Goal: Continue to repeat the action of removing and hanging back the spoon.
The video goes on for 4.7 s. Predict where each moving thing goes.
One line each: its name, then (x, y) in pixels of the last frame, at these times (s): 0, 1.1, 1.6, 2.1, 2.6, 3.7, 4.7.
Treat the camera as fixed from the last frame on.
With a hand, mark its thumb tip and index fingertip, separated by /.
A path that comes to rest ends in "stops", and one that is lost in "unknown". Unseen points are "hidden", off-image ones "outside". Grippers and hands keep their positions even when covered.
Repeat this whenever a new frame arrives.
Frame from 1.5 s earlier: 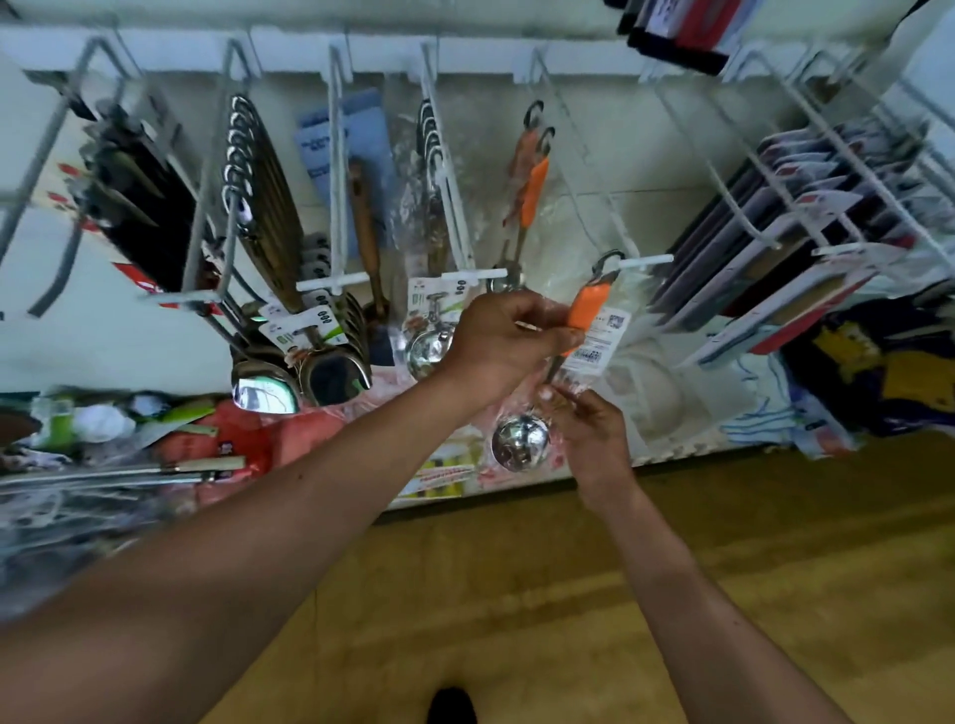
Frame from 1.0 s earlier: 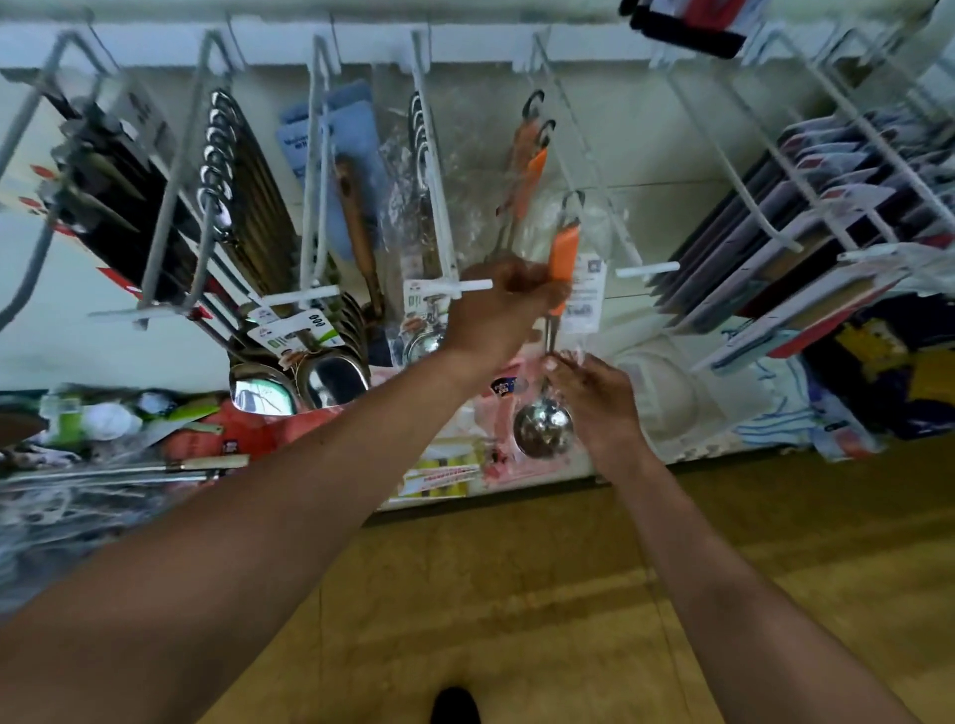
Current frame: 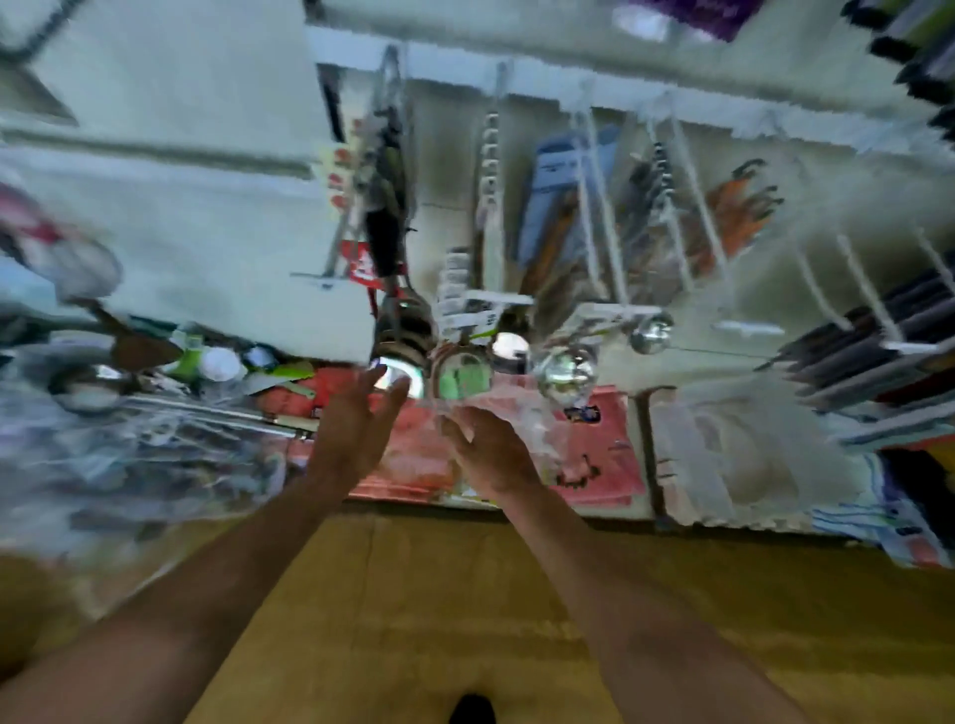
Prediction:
right hand: (441, 417)/(443, 415) outside outside outside outside outside outside

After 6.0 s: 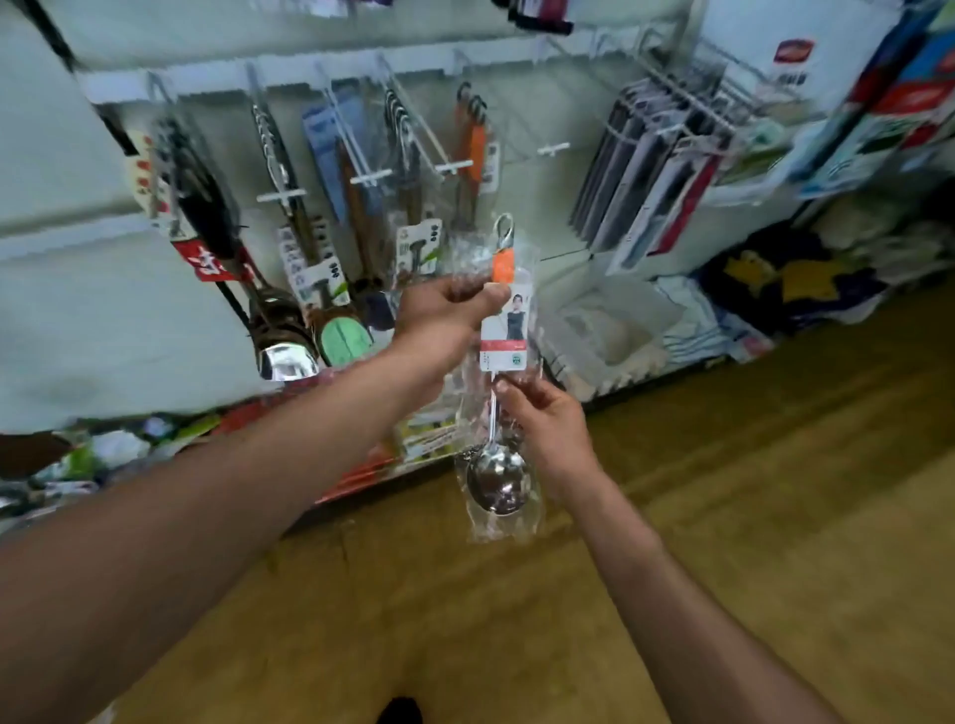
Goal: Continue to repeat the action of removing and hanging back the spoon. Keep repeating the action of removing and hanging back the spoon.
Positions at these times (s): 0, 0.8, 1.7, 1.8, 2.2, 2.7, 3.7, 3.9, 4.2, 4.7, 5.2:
orange-handled steel ladle in plastic wrap: (500, 373) (508, 267) (478, 191) stops
left hand: (503, 290)/(503, 290) (513, 196)/(507, 201) (305, 281)/(309, 282) (229, 312)/(229, 319) outside outside unknown
right hand: (496, 388)/(490, 381) (513, 278)/(509, 276) (368, 316)/(372, 338) (284, 340)/(297, 362) outside outside unknown

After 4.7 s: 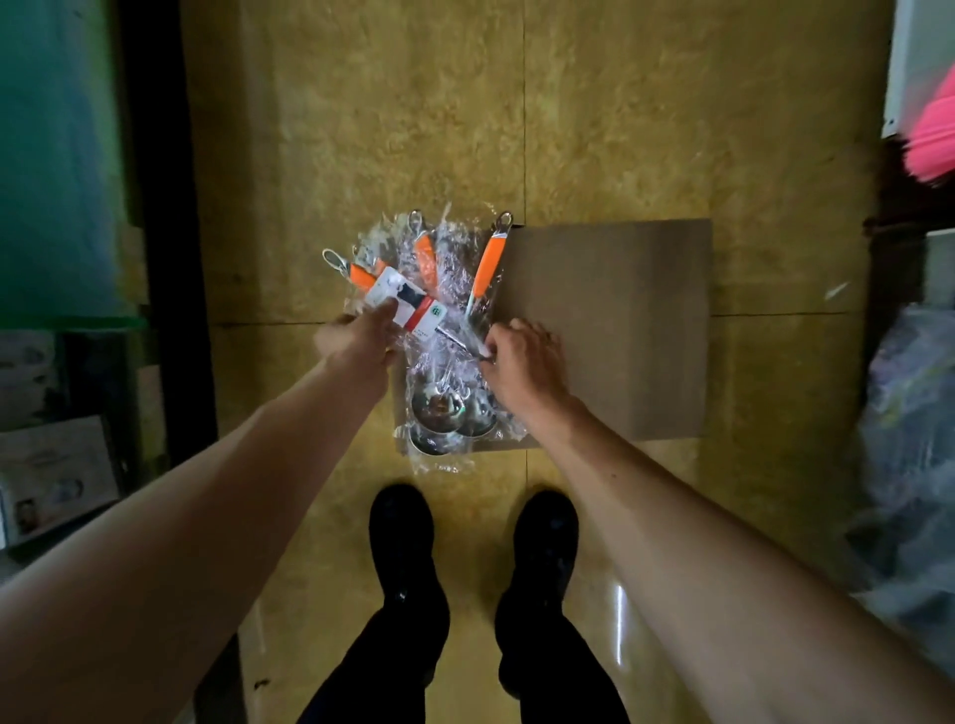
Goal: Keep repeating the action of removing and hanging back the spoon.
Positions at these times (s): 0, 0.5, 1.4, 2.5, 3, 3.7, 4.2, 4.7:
orange-handled steel ladle in plastic wrap: (428, 318) (649, 105) hidden hidden hidden hidden hidden outside
left hand: (402, 305)/(387, 316) outside unknown
right hand: (481, 357)/(489, 344) (575, 324)/(566, 290) unknown

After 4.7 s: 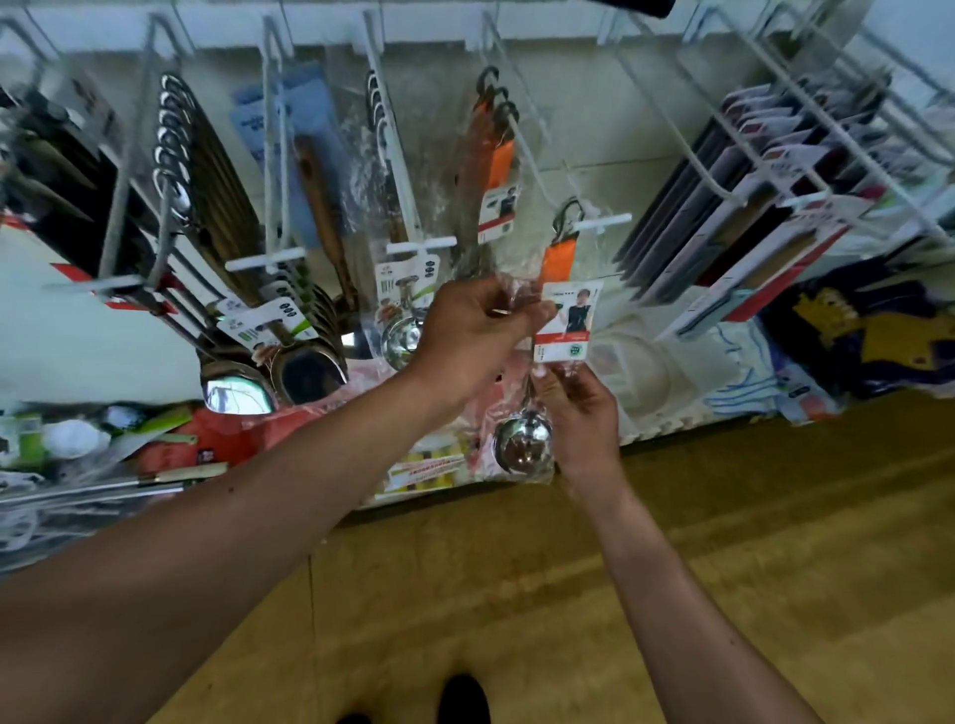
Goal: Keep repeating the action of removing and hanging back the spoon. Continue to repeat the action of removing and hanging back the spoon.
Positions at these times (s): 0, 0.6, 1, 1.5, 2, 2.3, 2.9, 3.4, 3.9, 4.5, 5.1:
orange-handled steel ladle in plastic wrap: (543, 343) (509, 282) (503, 261) (505, 241) stops
left hand: (544, 311)/(544, 304) (510, 232)/(505, 245) (506, 210)/(496, 195) (483, 170)/(489, 147) (427, 325)/(424, 303) (175, 429)/(179, 409) unknown
right hand: (536, 370)/(531, 359) (505, 305)/(503, 302) (500, 281)/(499, 281) (541, 169)/(543, 154) (526, 308)/(508, 340) (254, 427)/(272, 413) outside unknown

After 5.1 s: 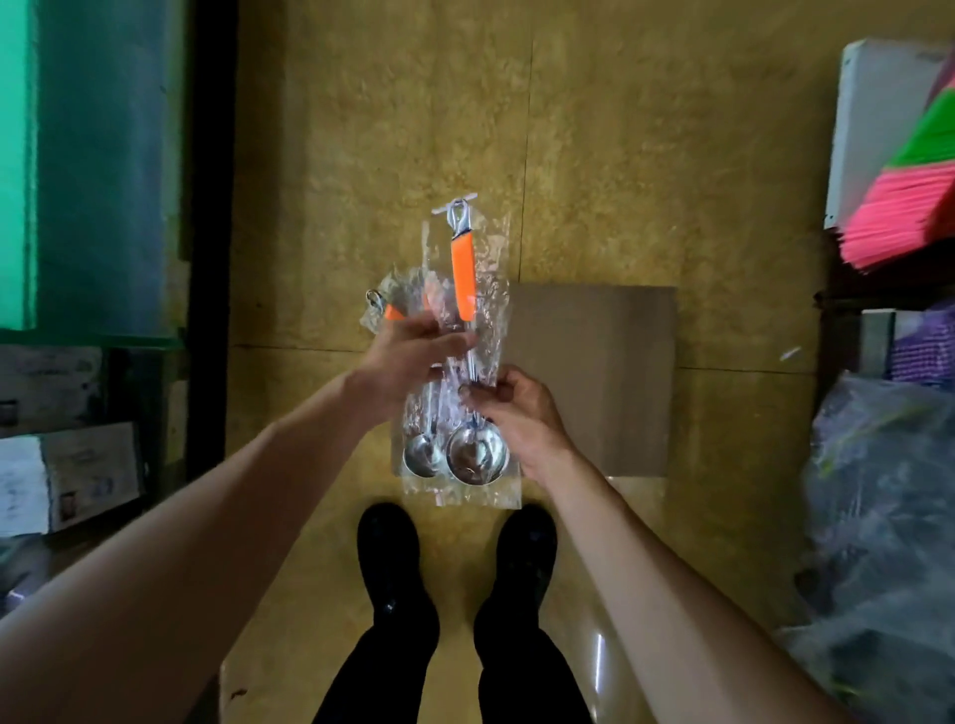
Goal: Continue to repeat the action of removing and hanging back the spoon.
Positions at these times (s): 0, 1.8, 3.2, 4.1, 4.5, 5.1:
right hand: (462, 400)/(473, 389) outside unknown

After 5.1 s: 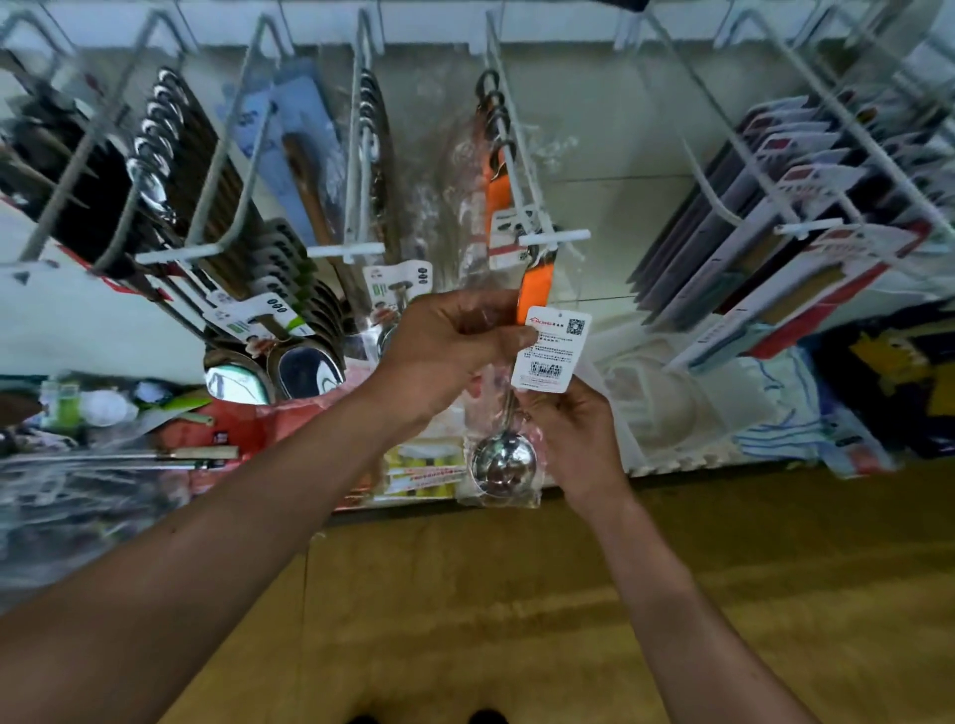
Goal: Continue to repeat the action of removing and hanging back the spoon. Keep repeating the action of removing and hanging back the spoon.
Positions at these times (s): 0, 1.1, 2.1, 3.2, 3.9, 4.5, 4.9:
orange-handled steel ladle in plastic wrap: (521, 366) (499, 267) hidden hidden hidden hidden hidden
left hand: (526, 338)/(532, 308) (476, 294)/(456, 268) outside outside outside outside unknown
right hand: (517, 388)/(519, 369) (497, 327)/(529, 309) outside outside outside outside outside

